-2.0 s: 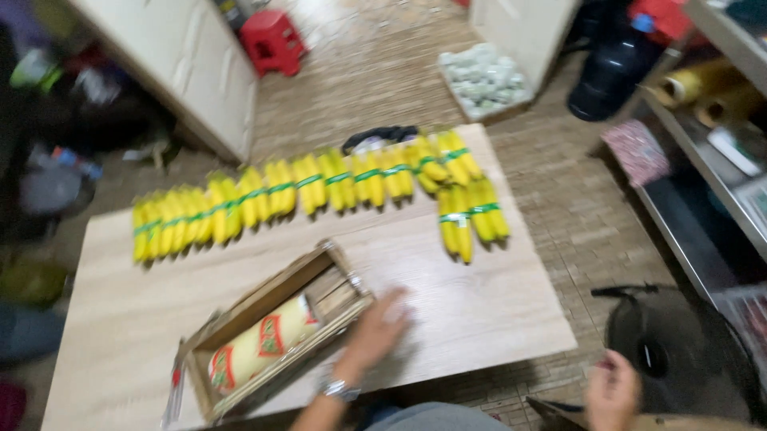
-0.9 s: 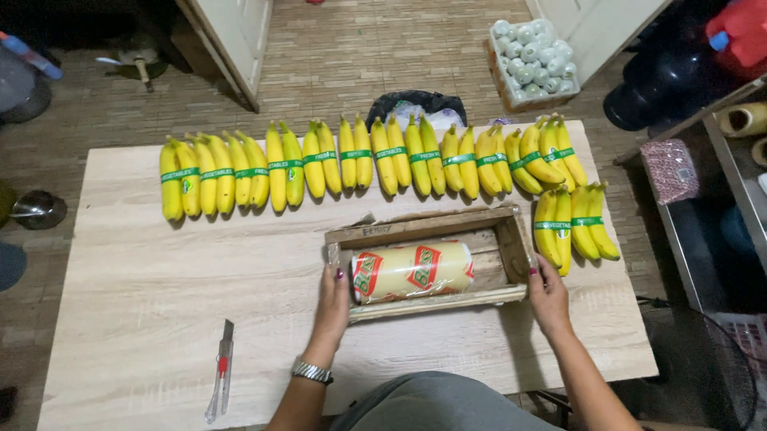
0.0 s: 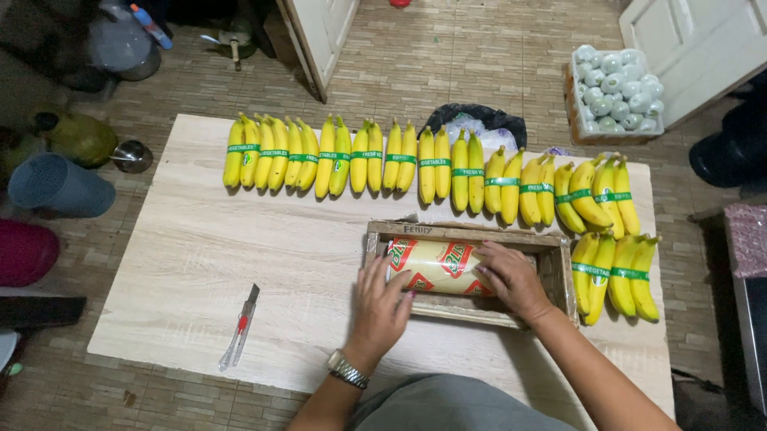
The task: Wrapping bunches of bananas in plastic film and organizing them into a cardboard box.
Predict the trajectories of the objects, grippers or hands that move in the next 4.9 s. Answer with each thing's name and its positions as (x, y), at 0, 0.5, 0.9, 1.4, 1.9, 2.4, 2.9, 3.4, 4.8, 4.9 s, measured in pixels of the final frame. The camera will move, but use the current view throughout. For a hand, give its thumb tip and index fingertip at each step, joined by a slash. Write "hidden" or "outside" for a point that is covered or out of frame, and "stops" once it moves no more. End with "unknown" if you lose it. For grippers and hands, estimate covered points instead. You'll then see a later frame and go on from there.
roll of Bliss plastic film: (440, 267) (446, 265) (464, 253) (484, 278) (456, 295) stops
banana bunch with green tape: (592, 275) (592, 275) (592, 275) (592, 275) (588, 266) (593, 292) (490, 354) (476, 375) (480, 368) (483, 369)
left hand: (409, 293)/(411, 272) (460, 257)/(445, 254) (473, 235)/(461, 237) outside outside outside (494, 420)/(537, 420) (467, 334)/(485, 336) (450, 393)/(459, 350) (458, 389)/(463, 349)
right hand: (481, 270)/(481, 268) (487, 233)/(483, 233) (517, 227)/(511, 226) outside/(547, 430) (560, 289)/(608, 288) (598, 347)/(617, 291) (526, 393)/(503, 334) (522, 409)/(491, 353) (497, 410)/(480, 335) (485, 401)/(474, 335)

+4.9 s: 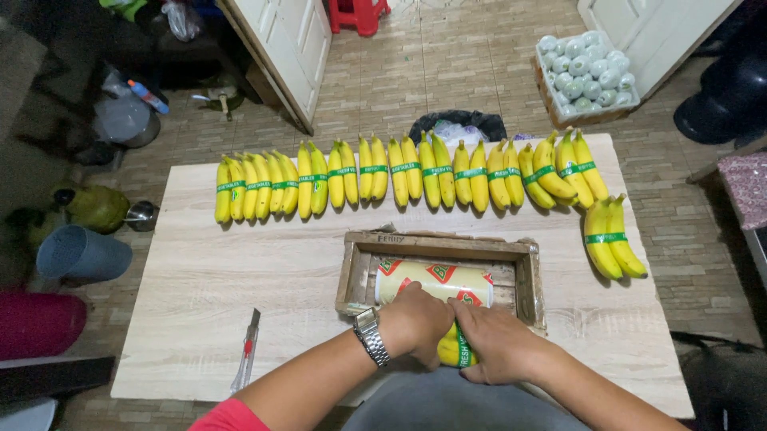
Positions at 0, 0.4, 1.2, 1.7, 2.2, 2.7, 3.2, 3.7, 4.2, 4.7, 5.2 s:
banana bunch with green tape: (460, 344) (457, 335) (467, 346) (474, 335) (475, 334) (469, 342) (458, 353) (461, 339) (436, 301) (429, 291) (421, 281)
left hand: (435, 364)/(438, 328) (372, 311)/(381, 292) (375, 308)/(377, 310) (390, 335)/(394, 329) (396, 328)/(398, 330) (388, 299)/(391, 300) (450, 340)/(448, 339) (434, 322)/(432, 327) (424, 308)/(428, 295) (420, 319)/(421, 272) (405, 304)/(398, 267)
right hand: (465, 373)/(447, 313) (465, 365)/(442, 315) (489, 374)/(447, 312) (484, 372)/(454, 306) (484, 367)/(453, 306) (495, 369)/(454, 310) (480, 372)/(457, 329) (474, 362)/(448, 332) (448, 339)/(441, 273) (435, 318)/(432, 273) (443, 300)/(448, 266)

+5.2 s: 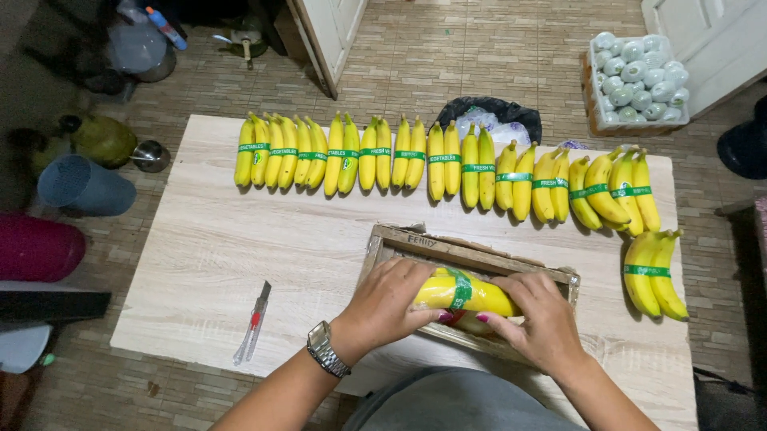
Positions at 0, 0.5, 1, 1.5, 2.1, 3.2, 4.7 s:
banana bunch with green tape: (460, 293) (440, 325) (444, 306) (426, 328) (426, 320) (412, 370) (398, 356)
left hand: (442, 318)/(441, 277) (438, 354)/(426, 302) (419, 319)/(447, 284) (429, 340)/(417, 334) (422, 343)/(429, 301) (395, 399)/(400, 370) (258, 293)/(264, 293)
right hand: (481, 317)/(490, 281) (455, 294)/(459, 317) (480, 279)/(468, 299) (439, 371)/(445, 302) (471, 374)/(476, 304) (448, 381)/(436, 351) (433, 355)/(428, 344)

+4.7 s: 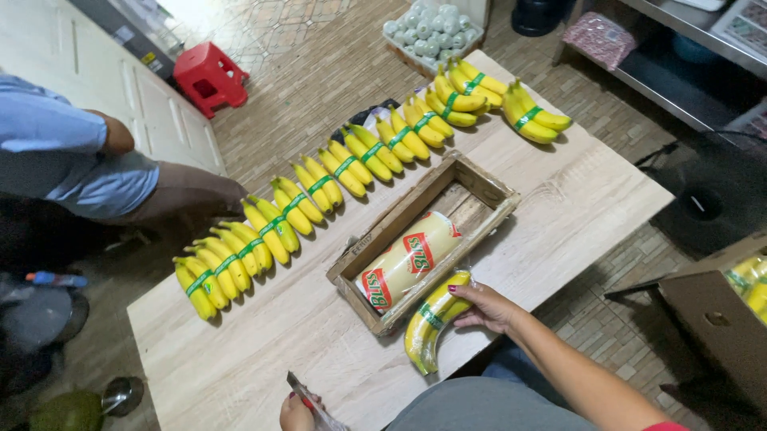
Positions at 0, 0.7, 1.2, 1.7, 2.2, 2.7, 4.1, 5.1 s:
banana bunch with green tape: (433, 320) (445, 315) (443, 315) (438, 327) (442, 329) (437, 357) (440, 349) (432, 363)
red and clear utility knife: (312, 403) hidden hidden hidden (339, 357) (316, 392) stops
left hand: (296, 388)/(301, 385) (445, 289)/(463, 260) (433, 296)/(450, 272) (335, 390)/(364, 352) (354, 367)/(356, 366) (437, 364)/(450, 319) (448, 329)/(448, 311) (443, 338)/(458, 327)
right hand: (452, 292)/(446, 293) (444, 292)/(444, 288) (445, 291)/(445, 289) (455, 301)/(452, 304) (459, 302)/(455, 314) (453, 324)/(450, 337) (468, 305)/(471, 312) (460, 314)/(465, 317)

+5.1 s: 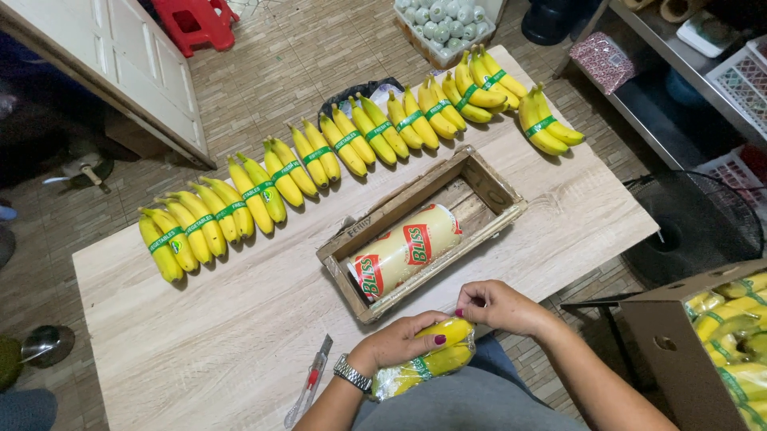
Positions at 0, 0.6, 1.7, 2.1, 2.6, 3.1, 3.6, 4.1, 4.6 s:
banana bunch with green tape: (425, 359) (408, 360) (426, 378) (426, 378) (418, 374) (412, 379) (442, 357) (511, 342) (673, 347)
left hand: (445, 338)/(456, 327) (421, 335)/(444, 323) (450, 366)/(458, 357) (437, 378)/(458, 342) (435, 371)/(451, 335) (435, 360)/(447, 341) (423, 357)/(439, 331) (468, 334)/(485, 306) (595, 279)/(601, 261)
right hand: (457, 313)/(463, 317) (454, 327)/(444, 321) (460, 331)/(472, 334) (455, 341)/(450, 338) (478, 344)/(451, 318) (465, 346)/(446, 336) (472, 350)/(467, 340) (550, 352)/(551, 341) (688, 356)/(662, 334)

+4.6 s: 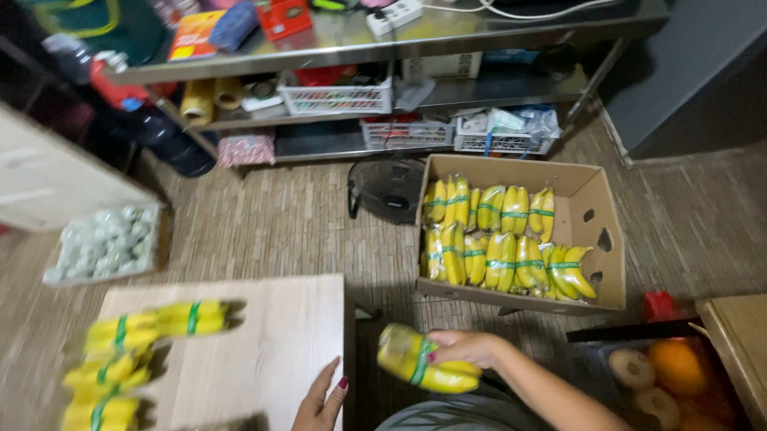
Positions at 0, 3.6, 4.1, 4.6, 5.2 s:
banana bunch with green tape: (425, 360) (565, 215) (568, 224) stops
right hand: (432, 363)/(417, 351) (562, 203)/(560, 212) (542, 254)/(536, 261) (525, 250)/(517, 256) (476, 306)/(479, 310)

